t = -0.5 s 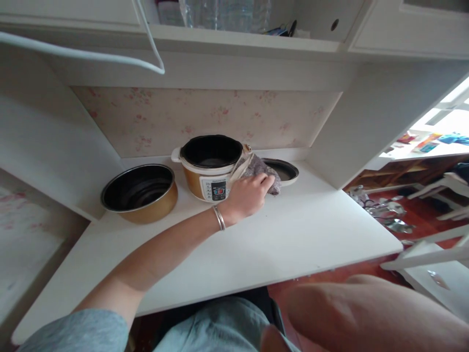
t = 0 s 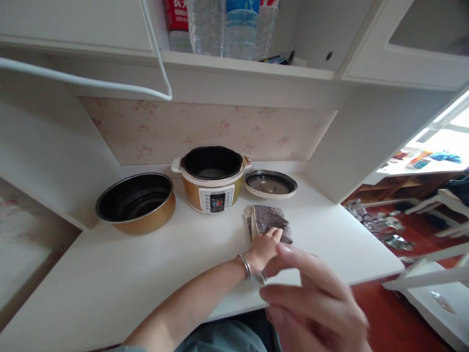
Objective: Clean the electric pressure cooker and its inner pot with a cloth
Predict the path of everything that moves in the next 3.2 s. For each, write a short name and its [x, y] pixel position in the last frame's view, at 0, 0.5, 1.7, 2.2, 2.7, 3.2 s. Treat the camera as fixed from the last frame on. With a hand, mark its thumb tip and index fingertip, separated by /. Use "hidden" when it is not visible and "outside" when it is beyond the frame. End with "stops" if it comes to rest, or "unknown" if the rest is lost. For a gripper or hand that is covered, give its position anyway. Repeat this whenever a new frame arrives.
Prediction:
gold inner pot with black lining: [137, 203] [137, 203] [113, 184] [171, 128] [212, 147] [211, 159]
gray patterned cloth: [269, 223] [283, 243] [276, 246] stops
left hand: [283, 246]/[286, 234] [255, 254]/[257, 258] [151, 274]/[158, 270] [155, 276]/[161, 271] [163, 271]/[168, 269] [165, 268]/[169, 269]
right hand: [275, 307]/[261, 297] [250, 222]/[248, 239] [153, 181]/[152, 184] [204, 132]/[201, 135] [232, 146]/[232, 151] [231, 163]/[231, 167]

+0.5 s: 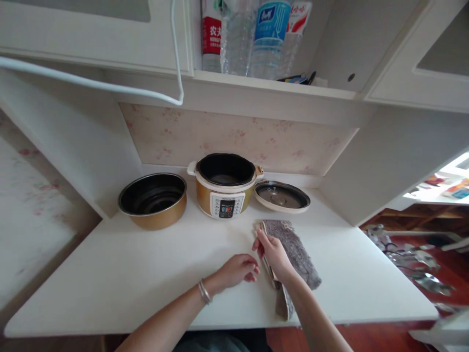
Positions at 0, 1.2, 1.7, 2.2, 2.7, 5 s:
gold inner pot with black lining: [154, 200] [137, 179] [193, 134] [227, 153] [225, 165] [226, 168]
left hand: [260, 266]/[262, 270] [158, 269]/[164, 266] [161, 271]/[167, 267] [169, 267]/[173, 266] [171, 265]/[174, 267] [174, 265]/[178, 266]
right hand: [258, 231]/[254, 249] [170, 180]/[169, 183] [222, 139]/[219, 142] [247, 155]/[246, 159] [243, 171]/[243, 175] [294, 179]/[291, 186]

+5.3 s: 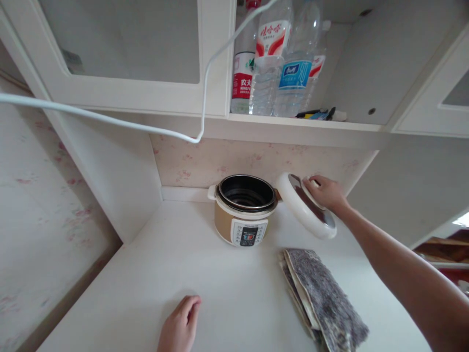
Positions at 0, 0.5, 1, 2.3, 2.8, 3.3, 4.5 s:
white and brown cooker lid: [306, 204] [251, 189] [246, 192] [244, 193] [244, 191] [247, 193] [266, 190]
left hand: [197, 303]/[201, 303] [194, 301]/[199, 302] [194, 300]/[198, 301] [214, 191]/[215, 194] [211, 190]/[214, 194] [212, 190]/[213, 194] [285, 270]/[288, 268]
right hand: [305, 181]/[307, 182] [242, 169]/[246, 168] [236, 174]/[240, 173] [234, 170]/[238, 172] [235, 173]/[237, 173] [238, 172]/[241, 173] [332, 278]/[333, 276]

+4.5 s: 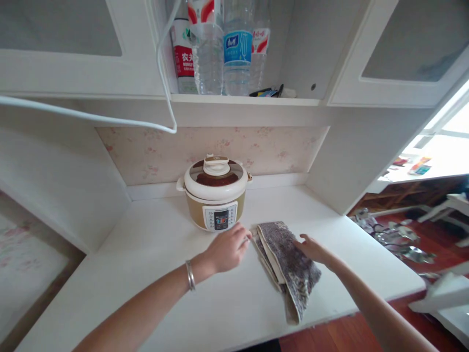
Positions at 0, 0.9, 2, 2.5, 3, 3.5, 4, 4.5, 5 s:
gray patterned cloth: [287, 262] [229, 262] [244, 171] [223, 185] [190, 172] [231, 156] [225, 169] [215, 166] [221, 180]
left hand: [248, 242]/[252, 240] [231, 239]/[230, 231] [258, 182]/[259, 177] [232, 208]/[244, 202] [198, 160]/[198, 159] [245, 159]/[243, 159] [232, 189]/[236, 181] [232, 185]/[235, 176] [210, 157]/[213, 153]
right hand: [294, 240]/[296, 239] [246, 235]/[234, 235] [256, 247]/[252, 254] [254, 249]/[250, 256] [251, 248]/[248, 256] [253, 246]/[249, 254] [252, 249]/[248, 258] [240, 217]/[236, 216] [222, 172]/[228, 165]

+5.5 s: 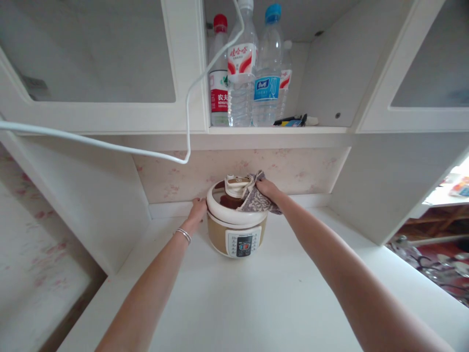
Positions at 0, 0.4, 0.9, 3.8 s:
gray patterned cloth: [258, 198] [259, 194] hidden [230, 179]
right hand: [254, 180]/[256, 182] [246, 173]/[248, 179] unknown

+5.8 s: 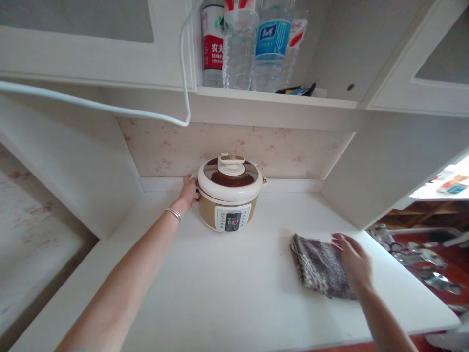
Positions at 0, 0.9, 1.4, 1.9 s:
gold and white pressure cooker body: [229, 209] [258, 218] [290, 210] [297, 209]
white and brown cooker lid: [230, 176] [260, 181] [300, 176] [306, 176]
left hand: [196, 179]/[193, 175] [232, 199]/[220, 194] [267, 183]/[257, 179] [265, 196]/[260, 189]
right hand: [326, 233]/[322, 231] [293, 184]/[278, 185] [333, 186]/[316, 186] [345, 196]/[334, 197]

